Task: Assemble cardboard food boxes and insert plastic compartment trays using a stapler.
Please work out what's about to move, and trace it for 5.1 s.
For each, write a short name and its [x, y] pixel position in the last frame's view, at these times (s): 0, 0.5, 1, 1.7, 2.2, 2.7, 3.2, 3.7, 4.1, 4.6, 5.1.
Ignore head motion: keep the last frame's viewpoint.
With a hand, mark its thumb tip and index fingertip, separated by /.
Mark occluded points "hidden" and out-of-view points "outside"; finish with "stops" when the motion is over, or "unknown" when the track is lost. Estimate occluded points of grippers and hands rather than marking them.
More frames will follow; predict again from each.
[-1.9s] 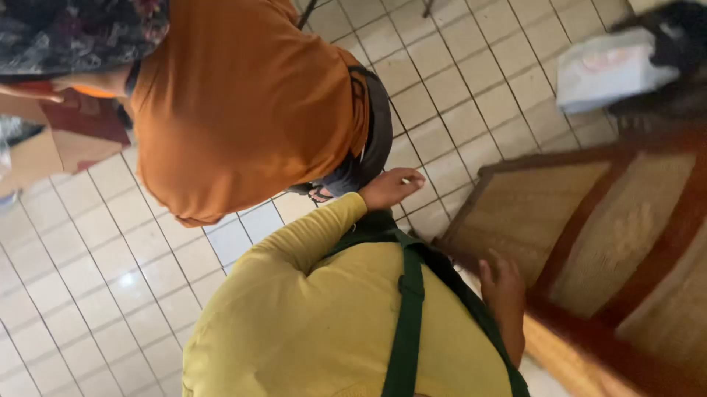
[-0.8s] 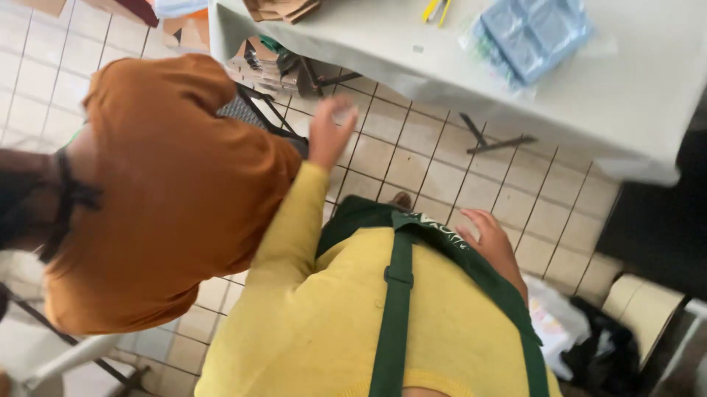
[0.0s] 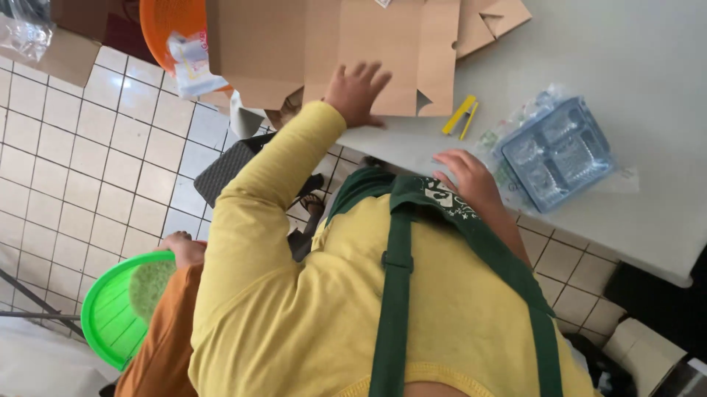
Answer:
brown cardboard food box: [331, 50] [423, 89] [421, 79] [415, 90] [418, 76] [430, 77] [445, 88] [455, 66] [484, 64] [431, 80] [423, 87]
yellow stapler: [462, 116] [462, 116] [462, 116] [462, 116] [462, 116] [462, 116] [462, 116] [462, 116] [462, 116] [491, 127] [540, 179]
left hand: [381, 106]/[381, 73] [431, 78]/[429, 68] [394, 90]/[366, 63] [424, 115]/[408, 113] [426, 104]/[416, 107] [465, 128]/[464, 112] [474, 135]/[474, 127] [498, 139]/[502, 130] [494, 104]/[497, 75] [459, 105]/[464, 89] [476, 126]/[482, 112]
right hand: [436, 171]/[439, 154] [444, 111]/[423, 98] [461, 112]/[442, 101] [435, 146]/[441, 114] [450, 132]/[460, 129] [474, 126]/[476, 120] [543, 102]/[554, 92] [513, 122]/[511, 114] [562, 60]/[552, 61] [488, 138]/[489, 124] [532, 195]/[516, 168]

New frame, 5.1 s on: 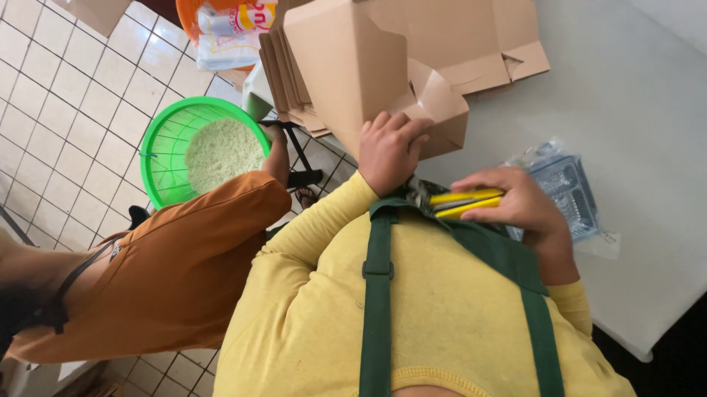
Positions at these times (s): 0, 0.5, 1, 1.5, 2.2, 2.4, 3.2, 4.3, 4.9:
brown cardboard food box: [376, 88] [368, 87] [385, 82] [399, 81] [389, 98] [390, 110] [372, 108] [454, 111] [452, 120]
yellow stapler: [466, 203] [473, 207] [485, 186] [467, 138] [467, 130] [462, 130] [531, 110] hidden hidden
left hand: [424, 138]/[431, 125] [417, 135]/[423, 122] [433, 151]/[428, 147] [443, 162]/[436, 160] [423, 171]/[429, 164] [410, 159]/[424, 145] [398, 133]/[394, 128] [379, 132]/[374, 101] [399, 140]/[393, 132]
right hand: [465, 219]/[457, 189] [481, 219]/[472, 202] [491, 171]/[470, 183] [479, 104]/[468, 121] [483, 100]/[477, 107] [481, 98]/[465, 112] [536, 99]/[536, 92] [408, 166]/[415, 147] [415, 155]/[418, 156]

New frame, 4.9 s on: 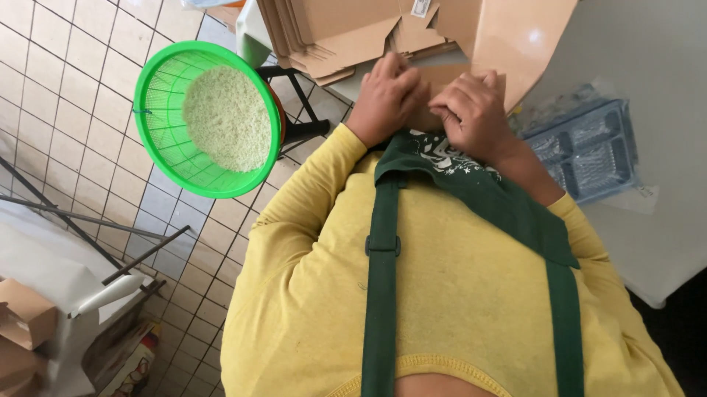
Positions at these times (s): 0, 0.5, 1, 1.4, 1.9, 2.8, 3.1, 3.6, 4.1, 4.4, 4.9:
brown cardboard food box: [481, 61] [476, 78] [464, 85] [461, 78] [452, 75] [446, 77] [454, 75] [442, 68] [433, 52] [472, 51] [464, 48]
yellow stapler: hidden hidden hidden hidden [496, 87] [509, 49] [465, 66] [559, 73] [504, 95] stops
left hand: [415, 88]/[409, 79] [419, 105]/[426, 89] [440, 119]/[438, 110] [440, 126]/[442, 120] [433, 110]/[443, 78] [427, 109]/[425, 103] [440, 111]/[435, 111] [414, 99]/[408, 96] [433, 116]/[430, 115] [460, 149]/[463, 123] [361, 18]/[348, 24]
right hand: [434, 106]/[438, 108] [521, 91]/[531, 56] [471, 103]/[484, 92] [471, 108]/[456, 95] [495, 102]/[506, 89] [493, 38]/[495, 52] [454, 52]/[454, 63] [536, 68]/[557, 65] [512, 82]/[527, 40] [567, 20]/outside [537, 52]/[518, 77]

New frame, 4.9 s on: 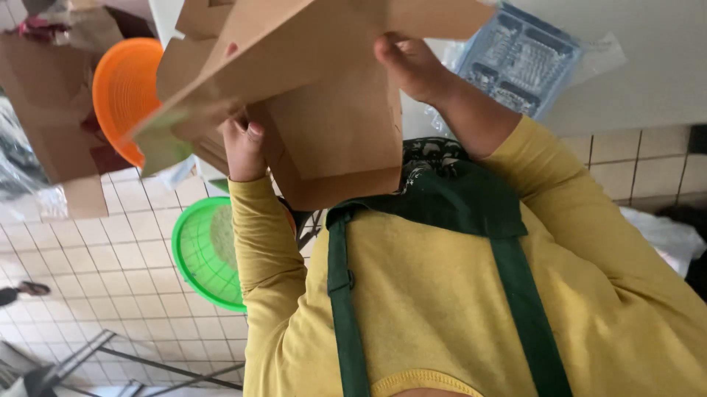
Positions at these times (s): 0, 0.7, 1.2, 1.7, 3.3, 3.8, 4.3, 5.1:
brown cardboard food box: [326, 94] [308, 48] [297, 67] [303, 65] outside stops
brown cardboard food box: [199, 61] [199, 61] [199, 61] [199, 61] [303, 66] [315, 63] [334, 58] [343, 97]
clear plastic compartment tray: [517, 61] [517, 61] [506, 74] [349, 87] outside stops
left hand: [263, 121]/[263, 128] [230, 77]/[250, 67] [232, 91]/[254, 78] [248, 37]/[268, 23] [340, 70]/[332, 59] unknown
right hand: [383, 47]/[394, 68] [499, 138]/[504, 138] [536, 102]/[535, 102] [408, 119]/[400, 115] outside [481, 22]/outside [360, 110]/[323, 60] [362, 118]/[354, 84]

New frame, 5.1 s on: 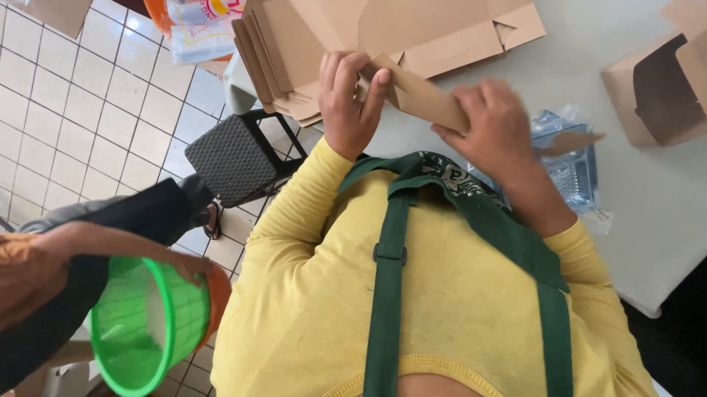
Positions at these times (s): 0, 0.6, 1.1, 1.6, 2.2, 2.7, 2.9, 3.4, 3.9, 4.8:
brown cardboard food box: [425, 99] [421, 91] [424, 97] [438, 89] [437, 70] [419, 89] [421, 102] stops
yellow stapler: [476, 122] [476, 122] [476, 122] [476, 122] [476, 122] [564, 101] [549, 118] [496, 131] [492, 129] [493, 106]
left hand: [389, 71]/[373, 62] [416, 73]/[400, 81] [415, 120]/[429, 100] [442, 134]/[447, 128] [434, 94]/[440, 43] [432, 139]/[456, 106] [439, 146]/[452, 132] [442, 149]/[446, 134] [440, 151]/[440, 145] [450, 153]/[464, 137]
right hand: [437, 128]/[453, 97] [438, 123]/[440, 122] [477, 131]/[477, 122] [485, 118]/[502, 112] [491, 99]/[500, 86] [548, 101]/[554, 88] [549, 104]/[544, 103] [478, 139]/[495, 123] [479, 131]/[490, 123] [485, 94]/[477, 108]

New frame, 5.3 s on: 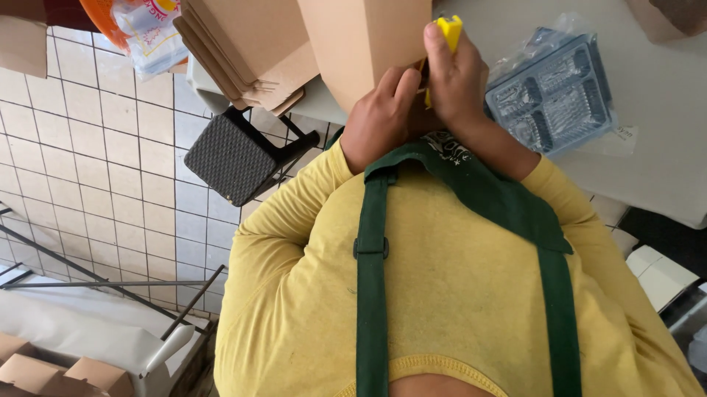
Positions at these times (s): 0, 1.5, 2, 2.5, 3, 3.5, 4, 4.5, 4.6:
brown cardboard food box: [381, 57] [478, 48] [465, 62] [461, 58] [455, 65] [454, 69] [447, 64] [448, 68] [446, 69]
yellow stapler: [444, 44] [575, 110] [575, 110] [575, 110] [575, 110] [573, 106] [510, 66] [500, 51] [483, 59]
left hand: [414, 102]/[414, 84] [305, 52]/[314, 35] [396, 64]/[379, 72] [408, 99]/[405, 86] [423, 107]/[423, 98] [421, 104]/[445, 72] [438, 107]/[454, 89] [425, 101]/[417, 100] [429, 105]/[419, 105]
right hand: [437, 31]/[429, 46] [426, 124]/[434, 73] [409, 123]/[423, 101] [426, 103]/[431, 95] [465, 80]/[478, 69] [562, 114]/[595, 96] [502, 54]/[492, 62] [488, 40]/[480, 57] [471, 43]/[463, 58]

